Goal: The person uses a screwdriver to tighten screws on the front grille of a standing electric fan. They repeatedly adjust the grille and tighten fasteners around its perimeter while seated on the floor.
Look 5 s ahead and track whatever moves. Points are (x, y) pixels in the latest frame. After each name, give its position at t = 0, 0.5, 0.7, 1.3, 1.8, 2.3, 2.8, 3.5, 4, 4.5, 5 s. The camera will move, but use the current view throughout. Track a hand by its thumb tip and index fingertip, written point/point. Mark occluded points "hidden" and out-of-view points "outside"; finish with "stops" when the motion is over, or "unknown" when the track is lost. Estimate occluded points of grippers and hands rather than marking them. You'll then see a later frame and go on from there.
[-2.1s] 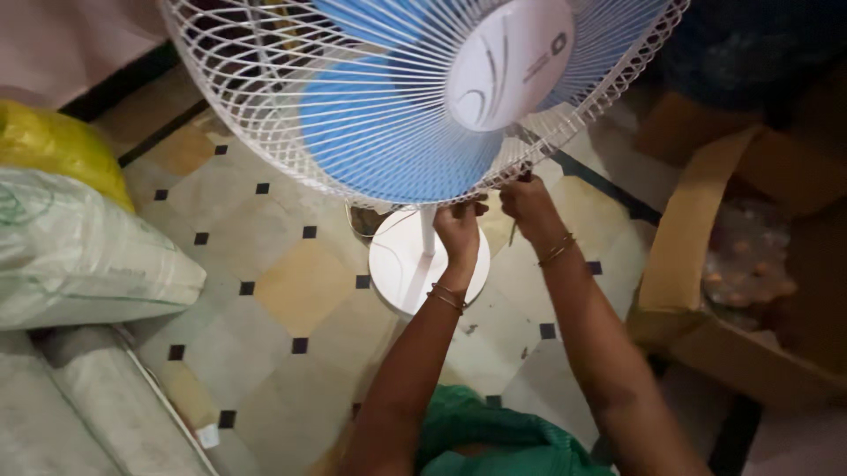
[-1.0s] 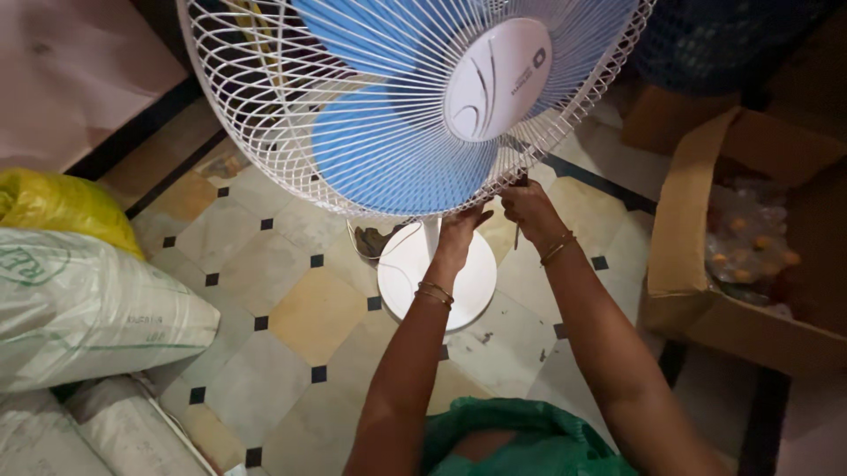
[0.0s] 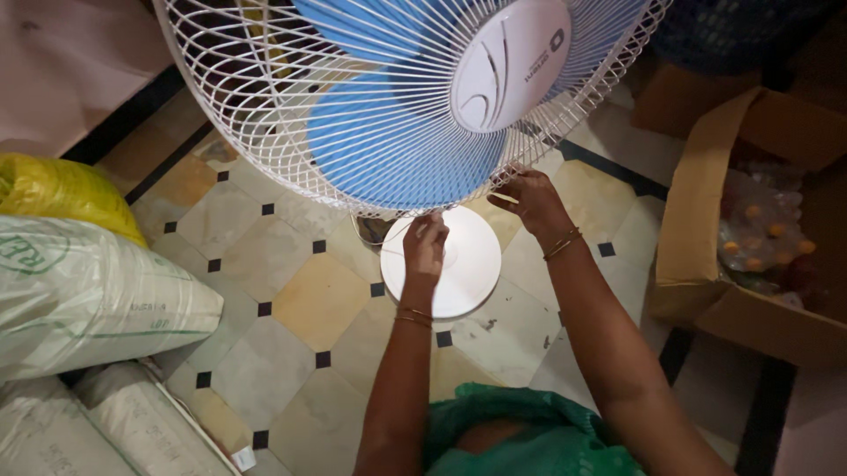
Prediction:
white pedestal fan with blue blades: (443, 95) (435, 99) (433, 97) (423, 99) (423, 97) (425, 97) (425, 98) stops
black-handled screwdriver: (429, 227) (473, 244) (479, 226) (465, 213) (466, 219) (464, 223) (462, 220) (448, 217) (449, 218) (442, 220) (437, 221)
left hand: (434, 220)/(431, 216) (463, 212)/(472, 207) (479, 221)/(488, 211) (473, 211)/(468, 207) (473, 215)/(472, 206) (472, 217)/(469, 212) (472, 219)/(468, 209) (455, 219)/(448, 207) (459, 216)/(452, 206) (455, 218)/(439, 199) (446, 218)/(435, 202)

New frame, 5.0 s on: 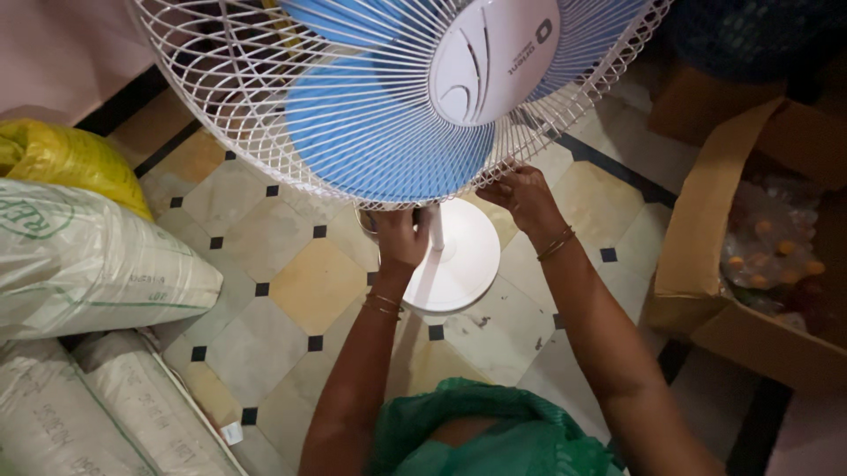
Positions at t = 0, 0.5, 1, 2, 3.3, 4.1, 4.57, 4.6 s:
left hand: (428, 211)/(419, 195) (436, 207)/(428, 194) stops

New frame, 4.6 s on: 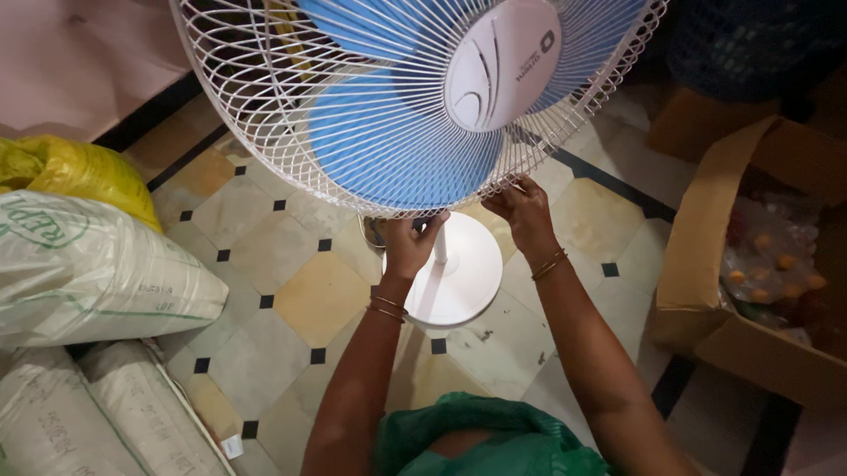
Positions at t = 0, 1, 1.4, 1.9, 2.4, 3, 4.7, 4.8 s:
white pedestal fan with blue blades: (438, 98) (437, 105) (435, 106) (432, 102) (437, 105) (443, 81) (441, 88) (440, 92)
black-handled screwdriver: (423, 222) (431, 226) (432, 223) (421, 221) (395, 231) hidden hidden hidden
left hand: (447, 214)/(438, 207) (444, 216)/(436, 210) (448, 222)/(432, 205) (435, 212)/(437, 211) (400, 223)/(397, 219) (303, 84)/outside (307, 41)/(270, 47) (321, 49)/(234, 21)
right hand: (504, 184)/(502, 181) (503, 187)/(502, 181) (503, 186)/(502, 181) (503, 187)/(500, 181) (503, 188)/(503, 182) (504, 188)/(504, 184) (506, 160)/(505, 162) (509, 169)/(508, 170)

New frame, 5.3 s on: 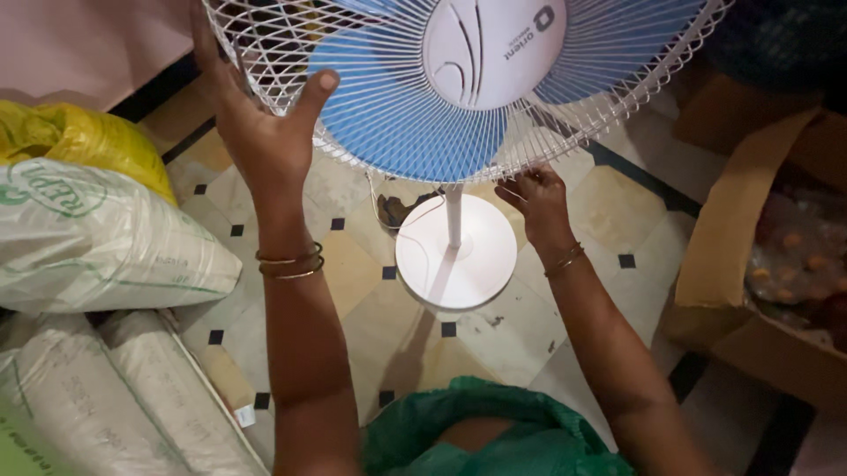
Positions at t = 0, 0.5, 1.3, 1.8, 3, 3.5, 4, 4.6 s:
white pedestal fan with blue blades: (443, 82) (445, 90) (453, 88) (455, 89) (462, 88) (457, 87) stops
black-handled screwdriver: hidden (297, 210) (465, 221) (470, 216) (456, 211) (451, 209) (450, 209) (444, 207)
left hand: (330, 83)/(208, 26) (311, 168)/(281, 171) (474, 213)/(479, 204) (478, 214)/(481, 198) (464, 214)/(460, 198) (457, 211)/(453, 201) (459, 207)/(457, 196) (447, 200)/(447, 199)

